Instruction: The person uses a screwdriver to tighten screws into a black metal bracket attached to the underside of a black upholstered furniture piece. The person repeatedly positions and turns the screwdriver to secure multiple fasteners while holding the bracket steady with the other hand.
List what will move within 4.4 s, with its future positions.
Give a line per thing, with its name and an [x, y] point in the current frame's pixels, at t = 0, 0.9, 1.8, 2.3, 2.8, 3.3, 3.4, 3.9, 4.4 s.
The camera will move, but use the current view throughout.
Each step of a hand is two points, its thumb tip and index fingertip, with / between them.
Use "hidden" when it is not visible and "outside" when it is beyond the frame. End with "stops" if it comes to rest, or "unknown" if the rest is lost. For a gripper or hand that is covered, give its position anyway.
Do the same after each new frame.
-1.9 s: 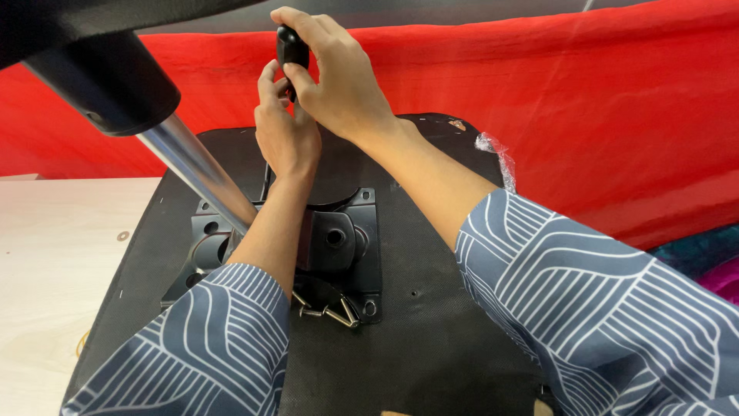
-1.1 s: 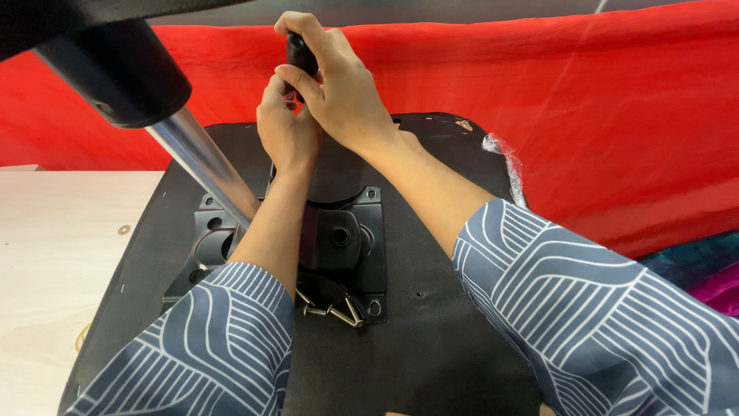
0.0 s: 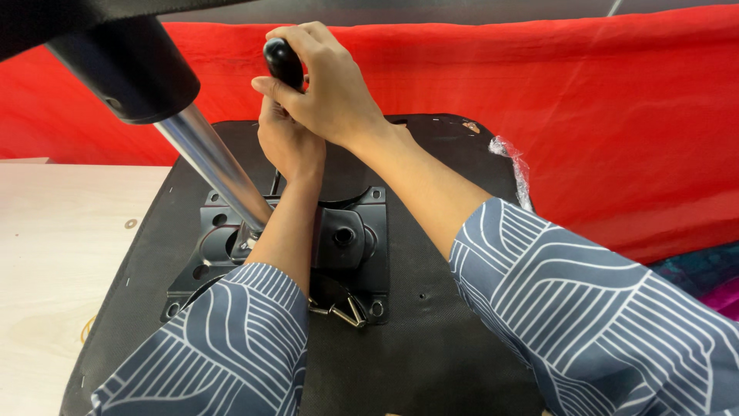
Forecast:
black-handled screwdriver: [288, 72] [289, 69] [300, 67] [297, 76] [311, 76] [315, 62] [310, 59] [309, 64] [303, 66]
left hand: [311, 86]/[305, 83] [321, 93]/[291, 76] [319, 95]/[300, 76] [311, 94]/[296, 74] [318, 115]/[285, 69] [336, 160]/[328, 142] [336, 157]/[314, 124] [334, 151]/[311, 125] [326, 158]/[317, 133]
right hand: [260, 82]/[270, 35] [272, 76]/[274, 4] [301, 73]/[297, 16] [296, 68]/[294, 16] [300, 46]/[310, 1] [311, 4]/[328, 2] [306, 3]/[322, 2] [300, 12]/[310, 23] [290, 10]/[302, 26]

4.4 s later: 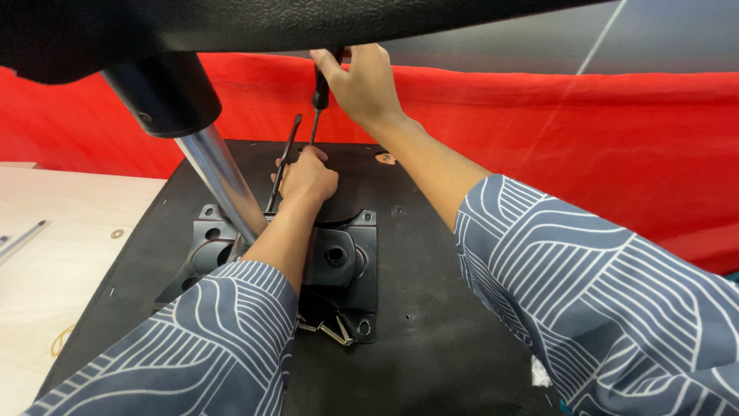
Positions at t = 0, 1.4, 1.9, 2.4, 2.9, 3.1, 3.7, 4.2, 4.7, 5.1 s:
black-handled screwdriver: [321, 95] [313, 104] [321, 102] [316, 100] [311, 100] [312, 101] [306, 97] [304, 97] [301, 100] [304, 104]
left hand: [328, 178]/[321, 156] [312, 135]/[310, 136] [314, 132]/[308, 135] [315, 135]/[308, 137] [307, 139]/[306, 133] [309, 138]/[308, 136] [310, 131]/[306, 134] [309, 129]/[304, 130] [311, 131]/[303, 126] [310, 133]/[310, 138]
right hand: [316, 51]/[323, 63] [311, 88]/[321, 89] [325, 85]/[324, 89] [323, 71]/[326, 82] [317, 73]/[322, 79] [320, 84]/[320, 86] [312, 78]/[317, 91] [309, 79]/[315, 92] [300, 77]/[308, 87] [282, 98]/[290, 88]

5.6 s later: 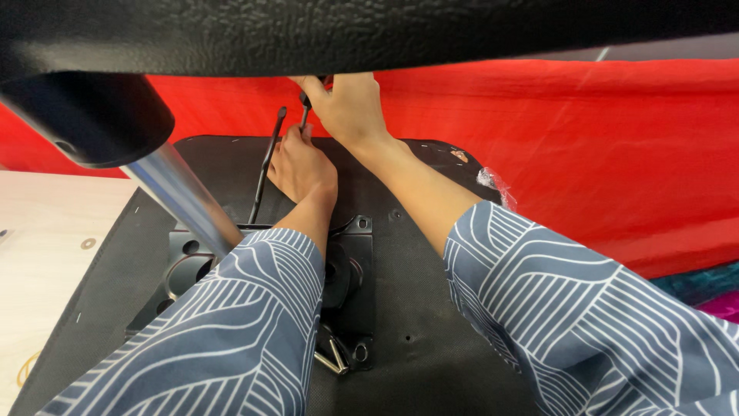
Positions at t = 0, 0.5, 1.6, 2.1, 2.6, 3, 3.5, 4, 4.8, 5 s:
black-handled screwdriver: [306, 98] [297, 95] [312, 92] [340, 87] [311, 90] [312, 88] [311, 84] [314, 81] [299, 77] [301, 82]
right hand: [296, 74]/[299, 70] [276, 73]/[297, 77] [307, 69]/[314, 84] [328, 91]/[351, 72] [296, 91]/[319, 90] [307, 83]/[317, 68] [306, 80]/[328, 57] [299, 83]/[325, 76] [285, 87]/[310, 62] [296, 81]/[313, 53]

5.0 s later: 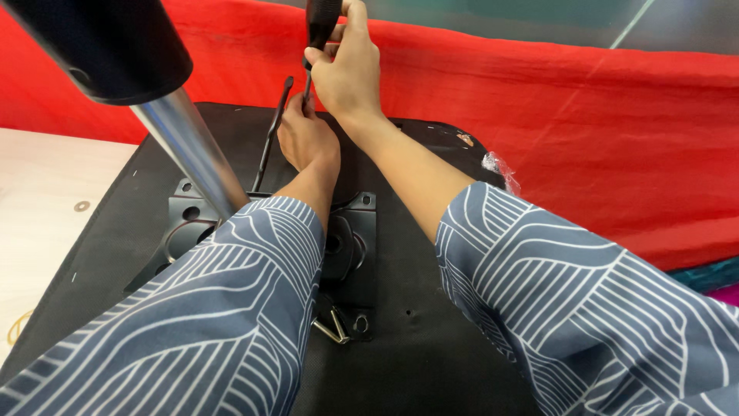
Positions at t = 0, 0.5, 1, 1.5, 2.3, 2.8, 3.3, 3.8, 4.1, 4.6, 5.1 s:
right hand: [308, 48]/[328, 18] [306, 44]/[338, 13] [310, 36]/[331, 21] [303, 34]/[326, 17] [288, 28]/[317, 28] [294, 25]/[316, 15] [289, 13]/[309, 20] [294, 5]/[313, 16] [309, 6]/[327, 23] [300, 19]/[320, 18] [292, 12]/[315, 37]

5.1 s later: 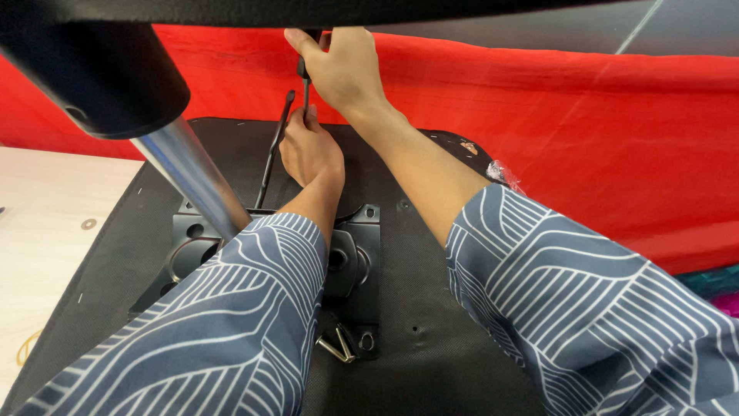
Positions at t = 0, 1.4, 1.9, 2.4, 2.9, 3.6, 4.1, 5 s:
black-handled screwdriver: [304, 65] [309, 57] [310, 54] [305, 53] [305, 60] [306, 56] [300, 67] [283, 65]
right hand: [291, 32]/[314, 56] [277, 46]/[307, 47] [305, 49]/[312, 62] [274, 40]/[296, 45] [288, 31]/[302, 45] [280, 44]/[308, 23] [292, 44]/[299, 26] [274, 69]/[282, 23]

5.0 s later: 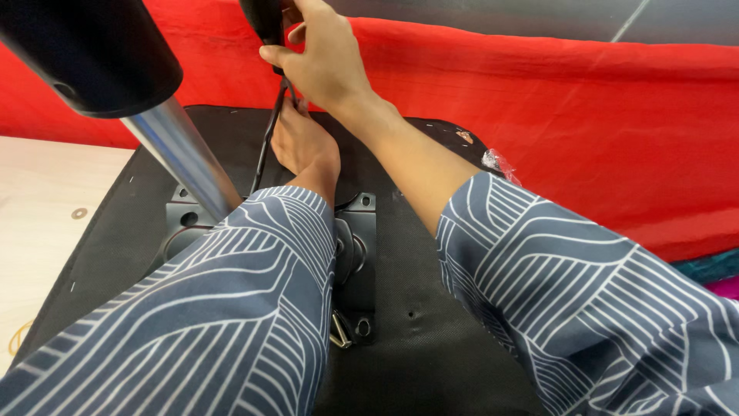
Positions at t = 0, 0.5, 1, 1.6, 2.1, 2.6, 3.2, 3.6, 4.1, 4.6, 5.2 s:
black-handled screwdriver: [275, 46] [302, 39] [314, 39] [293, 40] [327, 42] [313, 46] [322, 40] [317, 36] [320, 39] [302, 45] [301, 38]
left hand: [298, 99]/[299, 99] [311, 100]/[299, 103] [316, 98]/[312, 100] [309, 97]/[308, 98] [314, 91]/[317, 103] [317, 105]/[314, 103] [310, 97]/[309, 102] [306, 98]/[308, 98] [303, 98]/[301, 92] [301, 93]/[302, 101] [300, 91]/[302, 96]
right hand: [266, 50]/[274, 1] [269, 29]/[303, 11] [297, 28]/[317, 7] [265, 46]/[305, 15] [314, 36]/[336, 10] [292, 39]/[327, 31] [298, 28]/[327, 29] [306, 28]/[325, 13] [316, 46]/[332, 23] [292, 45]/[309, 25] [280, 36]/[301, 18]

